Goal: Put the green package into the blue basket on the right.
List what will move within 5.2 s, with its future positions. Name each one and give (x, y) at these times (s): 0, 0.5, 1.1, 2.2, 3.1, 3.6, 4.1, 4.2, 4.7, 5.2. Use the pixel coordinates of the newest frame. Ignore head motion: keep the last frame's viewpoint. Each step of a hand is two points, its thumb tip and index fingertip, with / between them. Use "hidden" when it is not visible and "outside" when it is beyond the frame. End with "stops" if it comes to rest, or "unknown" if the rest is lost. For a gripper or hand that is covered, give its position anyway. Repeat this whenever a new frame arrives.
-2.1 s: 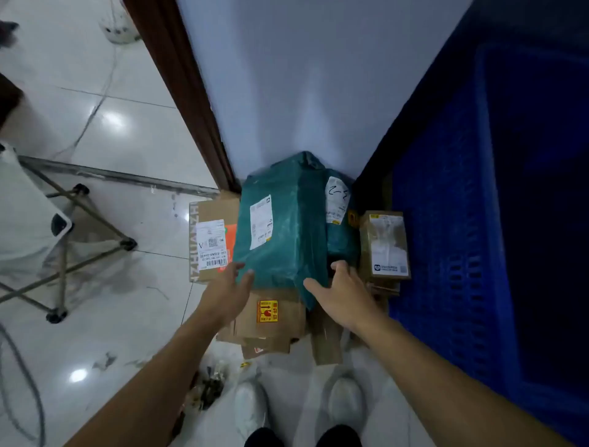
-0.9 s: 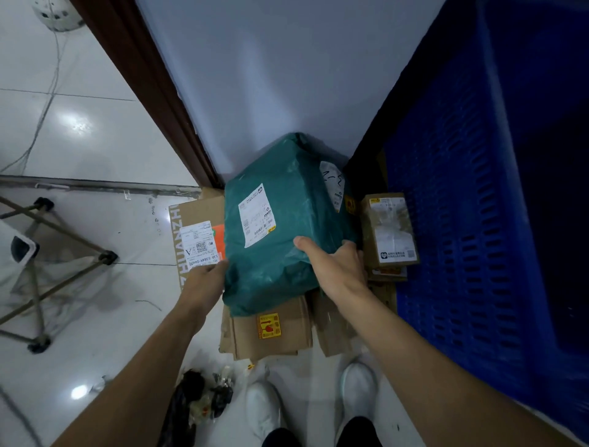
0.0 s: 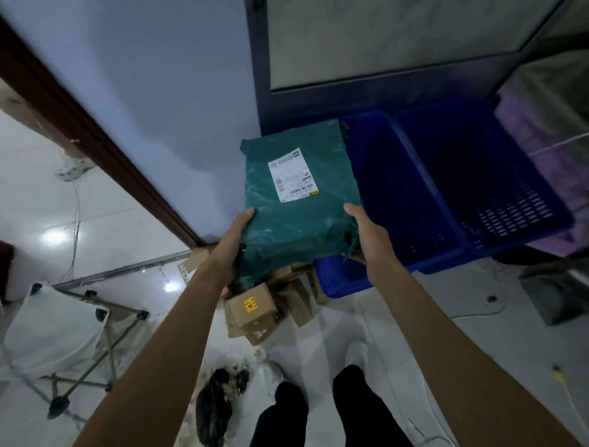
large green plastic mailer package: (299, 195) (496, 176) outside (588, 75) (525, 115) (490, 154) (433, 177) (428, 175) (425, 170) (427, 170)
left hand: (257, 211)/(267, 224) (463, 182)/(448, 190) outside/(559, 141) (540, 61)/(518, 88) (527, 132)/(510, 144) (485, 183)/(471, 195) (430, 202)/(420, 212) (425, 204)/(416, 210) (428, 191)/(418, 196) (475, 138)/(479, 137)
right hand: (343, 208)/(341, 224) (569, 205)/(535, 221) outside outside (547, 122)/(525, 132) (511, 153)/(500, 156) (452, 175)/(445, 174) (446, 174)/(441, 172) (440, 176)/(435, 168) (478, 133)/(468, 123)

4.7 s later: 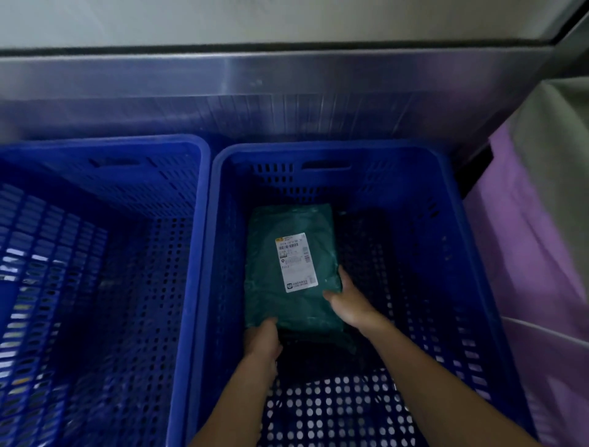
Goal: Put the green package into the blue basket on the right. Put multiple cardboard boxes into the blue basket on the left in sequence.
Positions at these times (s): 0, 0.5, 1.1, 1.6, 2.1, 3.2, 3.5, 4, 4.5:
left hand: (280, 319)/(272, 316) (232, 297)/(251, 297) unknown
right hand: (321, 289)/(330, 264) (291, 268)/(304, 219) unknown

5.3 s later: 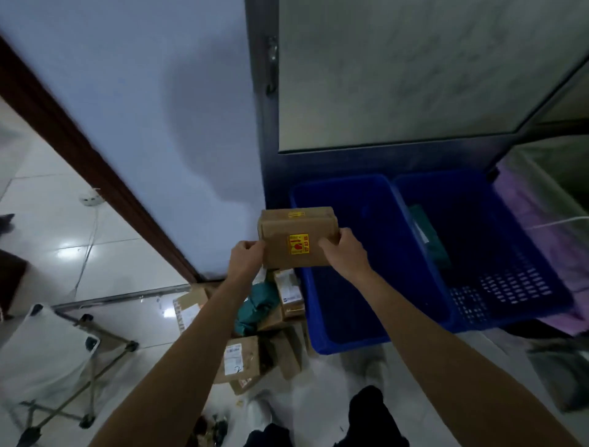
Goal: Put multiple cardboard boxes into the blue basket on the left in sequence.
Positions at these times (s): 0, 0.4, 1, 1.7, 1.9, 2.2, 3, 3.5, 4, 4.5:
cardboard box with yellow stickers, marked 4-4: (298, 238) (382, 221) (418, 215) (420, 203) (409, 218) (390, 255) (348, 313) (348, 317) stops
left hand: (263, 242)/(262, 247) (350, 210)/(352, 228) (396, 221)/(387, 225) (398, 199)/(397, 208) (390, 216)/(392, 224) (370, 252)/(342, 256) (337, 317)/(329, 305) (334, 318)/(327, 313) (350, 292)/(342, 286) (313, 278)/(309, 275)
right hand: (320, 239)/(330, 234) (413, 208)/(413, 216) (462, 182)/(440, 200) (449, 194)/(442, 195) (436, 203)/(423, 219) (406, 244)/(406, 252) (364, 317)/(360, 313) (361, 314)/(354, 306) (380, 292)/(382, 286) (336, 257)/(332, 255)

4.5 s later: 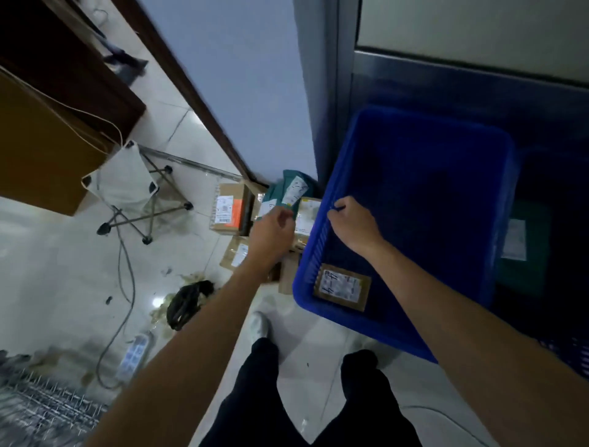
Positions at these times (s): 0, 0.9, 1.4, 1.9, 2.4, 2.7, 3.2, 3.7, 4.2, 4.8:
flat cardboard box marked 2-2: (237, 253) (245, 259) (244, 262) (232, 240) (243, 157) (356, 136) (426, 243) (409, 283) (397, 293) (399, 290)
left hand: (289, 219)/(291, 214) (225, 257)/(227, 249) (221, 263)/(224, 262) (203, 242)/(207, 237) (196, 175)/(195, 167) (301, 145)/(291, 140) (391, 230)/(380, 221) (387, 280)/(375, 268) (373, 300)/(366, 279) (380, 286)/(369, 266)
right hand: (330, 209)/(334, 206) (258, 271)/(263, 277) (253, 266)/(261, 264) (244, 244)/(248, 240) (283, 165)/(284, 154) (423, 152)/(423, 135) (486, 251)/(486, 253) (434, 286)/(451, 296) (421, 313)/(440, 302) (415, 298)/(424, 272)

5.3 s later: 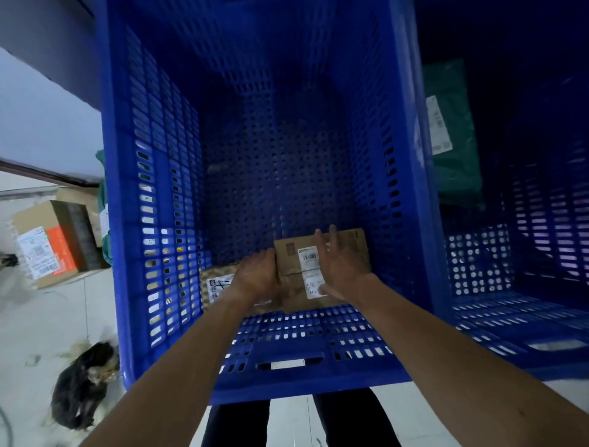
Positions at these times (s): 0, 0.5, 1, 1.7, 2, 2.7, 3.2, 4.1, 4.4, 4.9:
small cardboard box marked 3-3: (134, 311) (134, 311) (134, 311) (134, 311) (134, 311) (134, 311) (134, 311) (134, 311) (140, 306) (102, 332)
left hand: (296, 290)/(279, 258) (290, 295)/(272, 235) (285, 286)/(276, 232) (282, 298)/(275, 246) (262, 306)/(240, 253) (17, 338)/(18, 300) outside (116, 339)/(113, 334) (131, 328)/(134, 319) (87, 353)/(89, 345)
right hand: (321, 284)/(318, 226) (324, 291)/(320, 230) (321, 288)/(323, 226) (324, 304)/(328, 250) (339, 320)/(339, 255) (156, 317)/(172, 226) outside/(19, 352) (154, 323)/(165, 314) (154, 307)/(171, 293) (118, 333)/(141, 317)

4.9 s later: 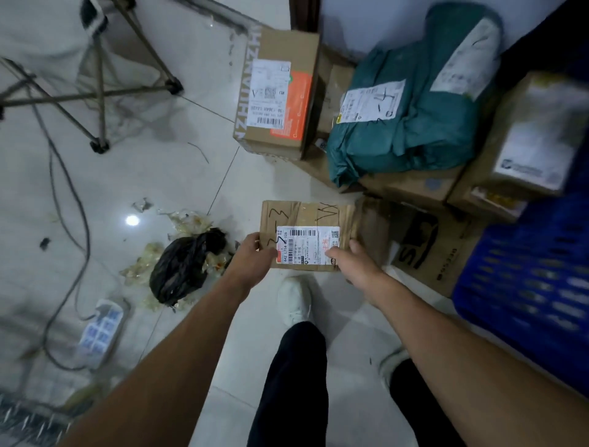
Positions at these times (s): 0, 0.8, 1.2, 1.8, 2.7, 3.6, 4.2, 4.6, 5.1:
small cardboard box marked 3-3: (306, 236) hidden hidden hidden outside outside outside outside outside

